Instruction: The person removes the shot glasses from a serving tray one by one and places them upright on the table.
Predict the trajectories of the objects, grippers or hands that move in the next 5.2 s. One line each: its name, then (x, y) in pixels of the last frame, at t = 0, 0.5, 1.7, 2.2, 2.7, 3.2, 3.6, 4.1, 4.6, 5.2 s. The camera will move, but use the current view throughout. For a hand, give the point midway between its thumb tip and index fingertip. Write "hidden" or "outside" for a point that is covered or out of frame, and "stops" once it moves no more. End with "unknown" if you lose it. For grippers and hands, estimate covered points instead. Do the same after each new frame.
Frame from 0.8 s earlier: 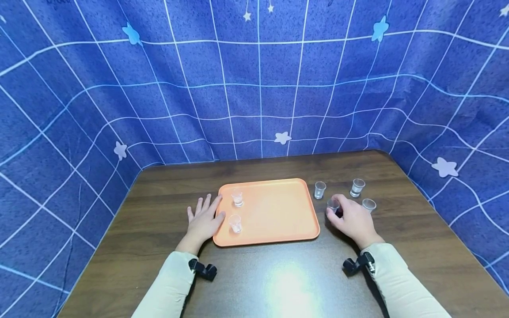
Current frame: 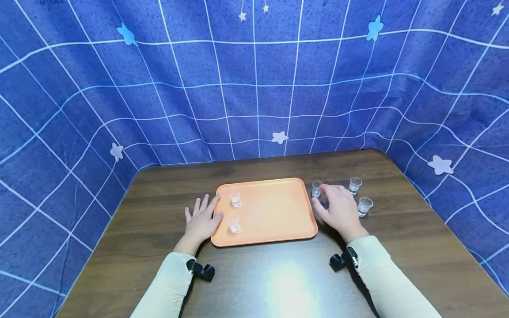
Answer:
clear shot glass: (234, 224) (234, 224) (234, 224) (234, 224) (234, 224) (234, 224) (234, 224) (235, 224) (242, 222) (266, 219)
right hand: (312, 194) (292, 191) (261, 196) (251, 201) (240, 208) (230, 218) (227, 221) (227, 222) (236, 220) (259, 218)

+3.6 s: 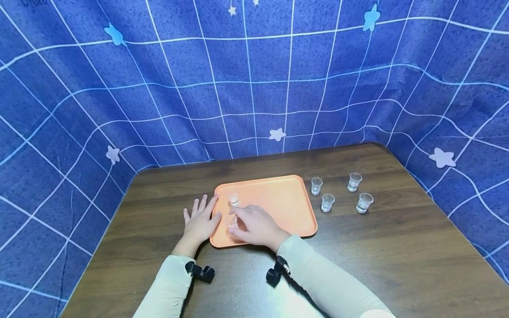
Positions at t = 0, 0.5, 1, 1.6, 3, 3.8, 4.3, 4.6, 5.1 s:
clear shot glass: (232, 224) (233, 224) (240, 222) (265, 219) (315, 220) (331, 223) stops
right hand: (224, 222) (225, 222) (234, 221) (257, 218) (309, 220) (325, 220) stops

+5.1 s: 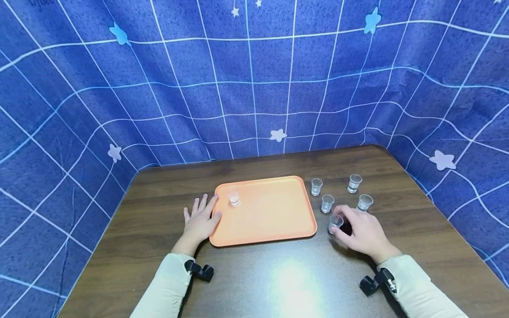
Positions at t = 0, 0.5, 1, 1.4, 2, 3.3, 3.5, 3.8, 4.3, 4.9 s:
clear shot glass: (234, 199) (234, 199) (234, 199) (234, 199) (234, 199) (233, 198) (235, 197) (241, 197) (260, 199) (295, 198)
right hand: (328, 221) (327, 214) (298, 205) (268, 202) (245, 200) (225, 193) (227, 194) (234, 196) (253, 198) (288, 195)

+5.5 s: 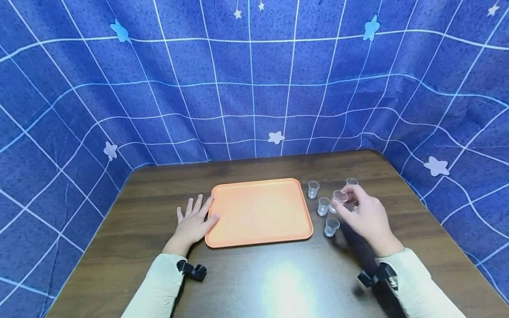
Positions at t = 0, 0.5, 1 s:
clear shot glass: (338, 201) (361, 218) (367, 226)
right hand: (333, 198) (356, 214) (363, 222)

